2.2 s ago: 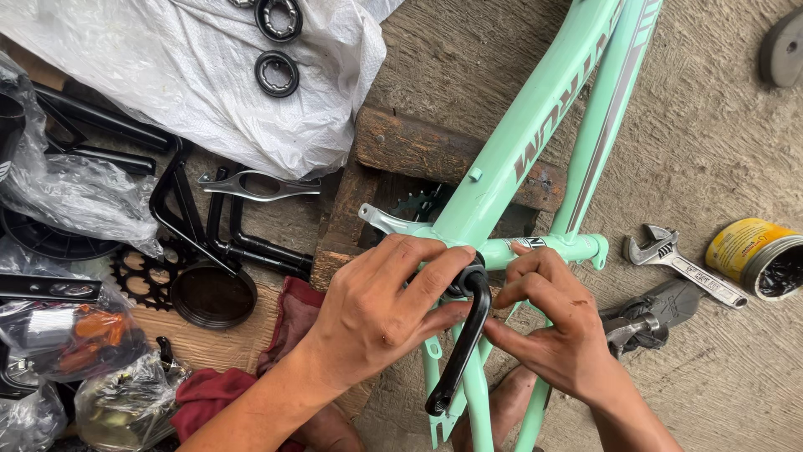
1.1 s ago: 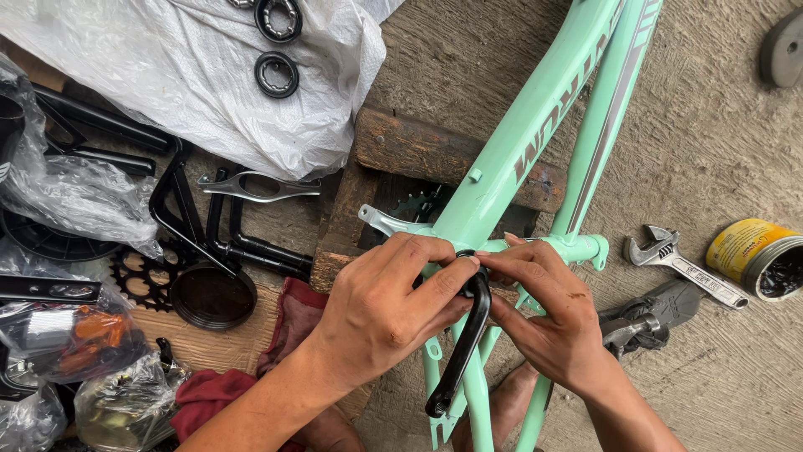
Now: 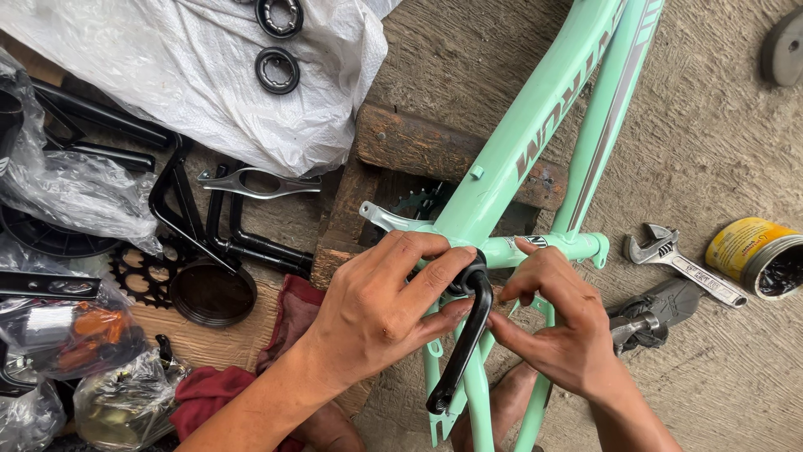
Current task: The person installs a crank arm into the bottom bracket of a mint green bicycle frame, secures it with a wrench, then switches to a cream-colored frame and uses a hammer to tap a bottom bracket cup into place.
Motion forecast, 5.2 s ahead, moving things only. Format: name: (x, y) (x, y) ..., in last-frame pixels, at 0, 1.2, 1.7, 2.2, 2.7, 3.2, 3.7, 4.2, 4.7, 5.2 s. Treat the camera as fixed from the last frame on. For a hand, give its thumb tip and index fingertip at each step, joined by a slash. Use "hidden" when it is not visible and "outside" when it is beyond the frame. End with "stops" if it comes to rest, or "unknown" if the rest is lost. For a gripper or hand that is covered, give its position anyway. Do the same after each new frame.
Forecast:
black threaded bottom bracket ring: (468, 270) (469, 269) (469, 269) (470, 268) (470, 269) (471, 268) (471, 269) (470, 271) (467, 259) (464, 253)
left hand: (467, 309)/(466, 251) (471, 309)/(469, 253) (469, 305)/(469, 253) (472, 308)/(470, 253) (471, 304)/(469, 253) (472, 302)/(469, 251) (470, 303)/(469, 251) (468, 306)/(469, 249) (459, 295)/(460, 245) (466, 273)/(469, 232)
right hand: (485, 317)/(498, 290) (486, 339)/(492, 269) (488, 343)/(522, 247) (483, 338)/(516, 237) (490, 334)/(507, 289) (483, 347)/(504, 248) (487, 334)/(508, 325) (480, 350)/(491, 262) (494, 327)/(509, 278) (541, 332)/(554, 328)

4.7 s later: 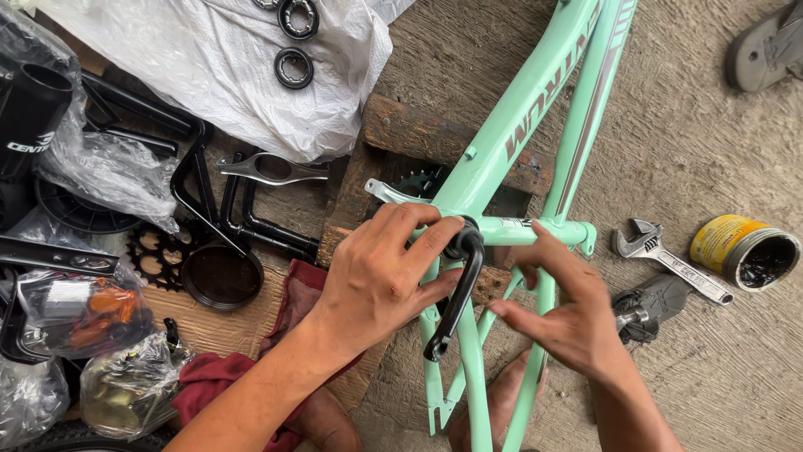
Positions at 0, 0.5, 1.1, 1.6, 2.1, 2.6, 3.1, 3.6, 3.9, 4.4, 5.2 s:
black threaded bottom bracket ring: (463, 237) (460, 229) (393, 208) (382, 217) (387, 225) (386, 224) (391, 225) (380, 221) (389, 223) stops
left hand: (456, 274)/(456, 221) (463, 252)/(464, 209) (418, 233)/(396, 194) (389, 246)/(372, 195) (380, 246)/(380, 212) (376, 242)/(380, 211) (386, 247)/(384, 209) (385, 250)/(372, 199) (388, 245)/(384, 199) (387, 247)/(392, 202) (371, 243)/(356, 177)
right hand: (489, 308)/(503, 263) (534, 319)/(547, 316) (485, 313)/(501, 287) (415, 254)/(418, 203) (417, 254)/(419, 220) (417, 252)/(419, 218) (415, 270)/(425, 221) (428, 281)/(444, 207) (409, 268)/(420, 204) (416, 249)/(414, 211) (450, 268)/(468, 247)

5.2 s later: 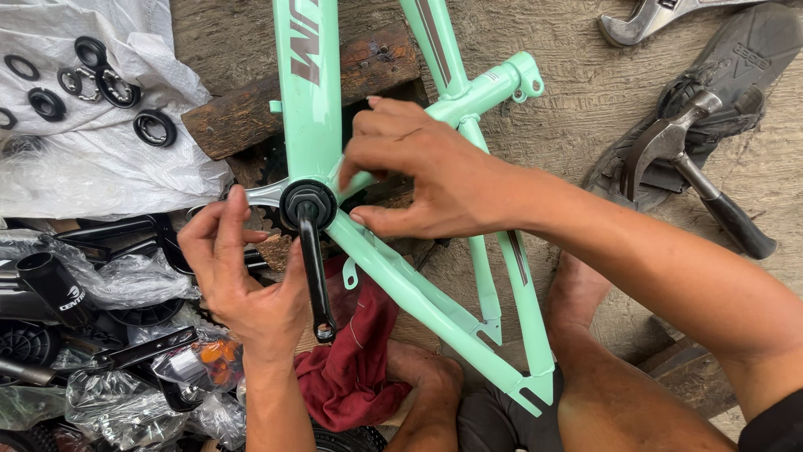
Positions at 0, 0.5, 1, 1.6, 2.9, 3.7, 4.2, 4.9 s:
left hand: (310, 232)/(240, 194) (329, 235)/(252, 193) (334, 237)/(258, 190) (332, 233)/(267, 189) (326, 223)/(288, 191) (325, 227)/(291, 192) (334, 227)/(286, 192) (319, 226)/(290, 193)
right hand: (363, 224)/(369, 191) (359, 248)/(305, 183) (353, 243)/(315, 173) (357, 258)/(303, 188) (332, 221)/(305, 188) (333, 220)/(306, 191) (343, 228)/(334, 194) (344, 234)/(304, 185)

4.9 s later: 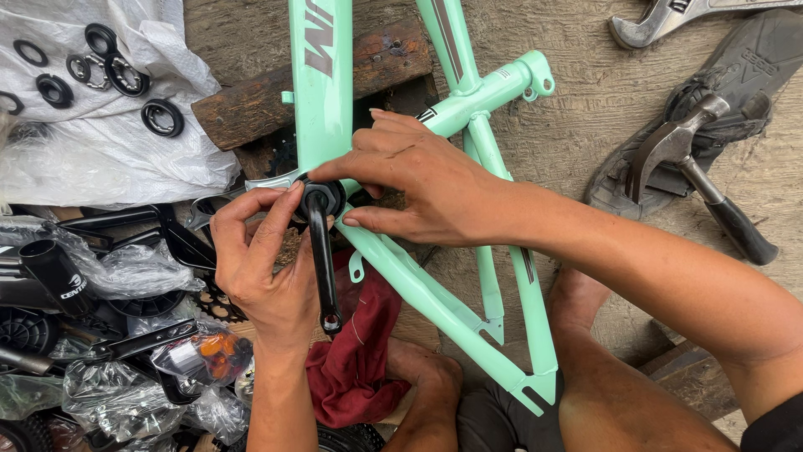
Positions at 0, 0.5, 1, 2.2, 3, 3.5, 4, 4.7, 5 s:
black threaded bottom bracket ring: (319, 198) (318, 195) (317, 197) (323, 202) (334, 207) stops
left hand: (325, 220)/(298, 185) (299, 207)/(280, 186) (321, 212)/(296, 185) (331, 217)/(304, 187) (342, 229)/(318, 197) (347, 241)/(322, 201) (348, 241)/(320, 206) (343, 236)/(318, 201) (341, 234)/(316, 199)
right hand: (350, 228)/(312, 178) (351, 230)/(318, 175) (353, 234)/(318, 180) (350, 218)/(324, 179) (361, 226)/(330, 191) (357, 230)/(329, 194) stops

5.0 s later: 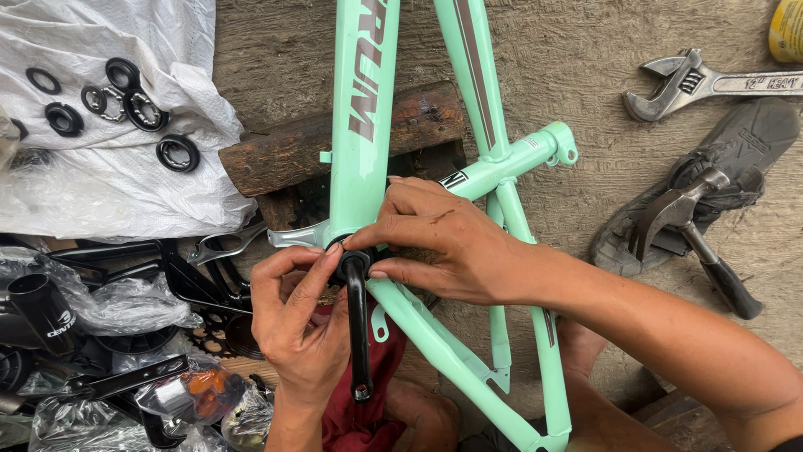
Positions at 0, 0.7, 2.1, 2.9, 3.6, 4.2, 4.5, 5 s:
black threaded bottom bracket ring: (353, 261) (362, 259) (379, 241) (374, 236) (395, 244) (395, 251) stops
left hand: (356, 281)/(336, 248) (358, 274)/(360, 232) (408, 280)/(342, 230) (384, 258)/(360, 223) (406, 273)/(378, 239) (416, 274)/(380, 247) (410, 277)/(378, 247) (399, 279)/(388, 233)
right hand: (376, 284)/(350, 249) (385, 281)/(380, 248) (438, 303)/(404, 215) (401, 251)/(370, 221) (431, 251)/(408, 212) (427, 264)/(405, 239) (425, 265)/(396, 236) (427, 270)/(413, 237)

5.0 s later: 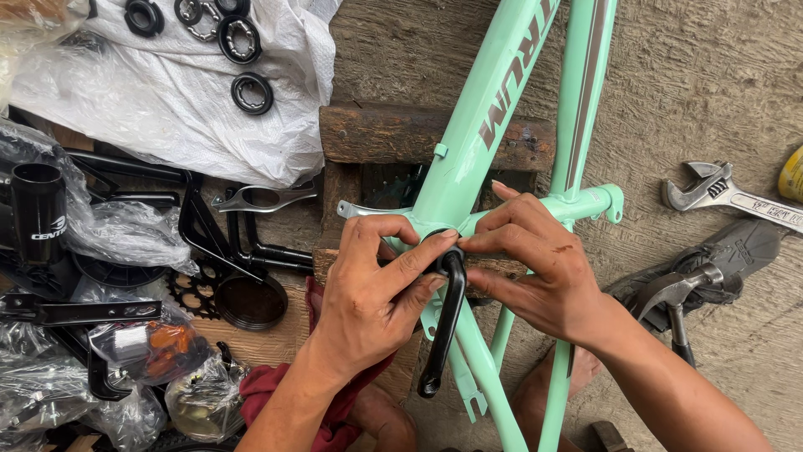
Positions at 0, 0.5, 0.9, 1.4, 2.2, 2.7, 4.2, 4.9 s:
black threaded bottom bracket ring: (445, 255) (451, 254) (444, 252) (432, 258) (418, 258) (432, 256) (442, 258) (434, 262)
left hand: (446, 281)/(452, 235) (436, 265)/(460, 237) (439, 283)/(432, 239) (419, 273)/(431, 244) (411, 281)/(405, 252) (415, 286)/(417, 255) (454, 294)/(452, 234) (441, 293)/(432, 238)
right hand: (464, 281)/(465, 246) (454, 278)/(476, 256) (466, 281)/(466, 232) (437, 287)/(453, 255) (427, 293)/(431, 245) (422, 289)/(454, 254) (462, 313)/(469, 236) (456, 342)/(459, 271)

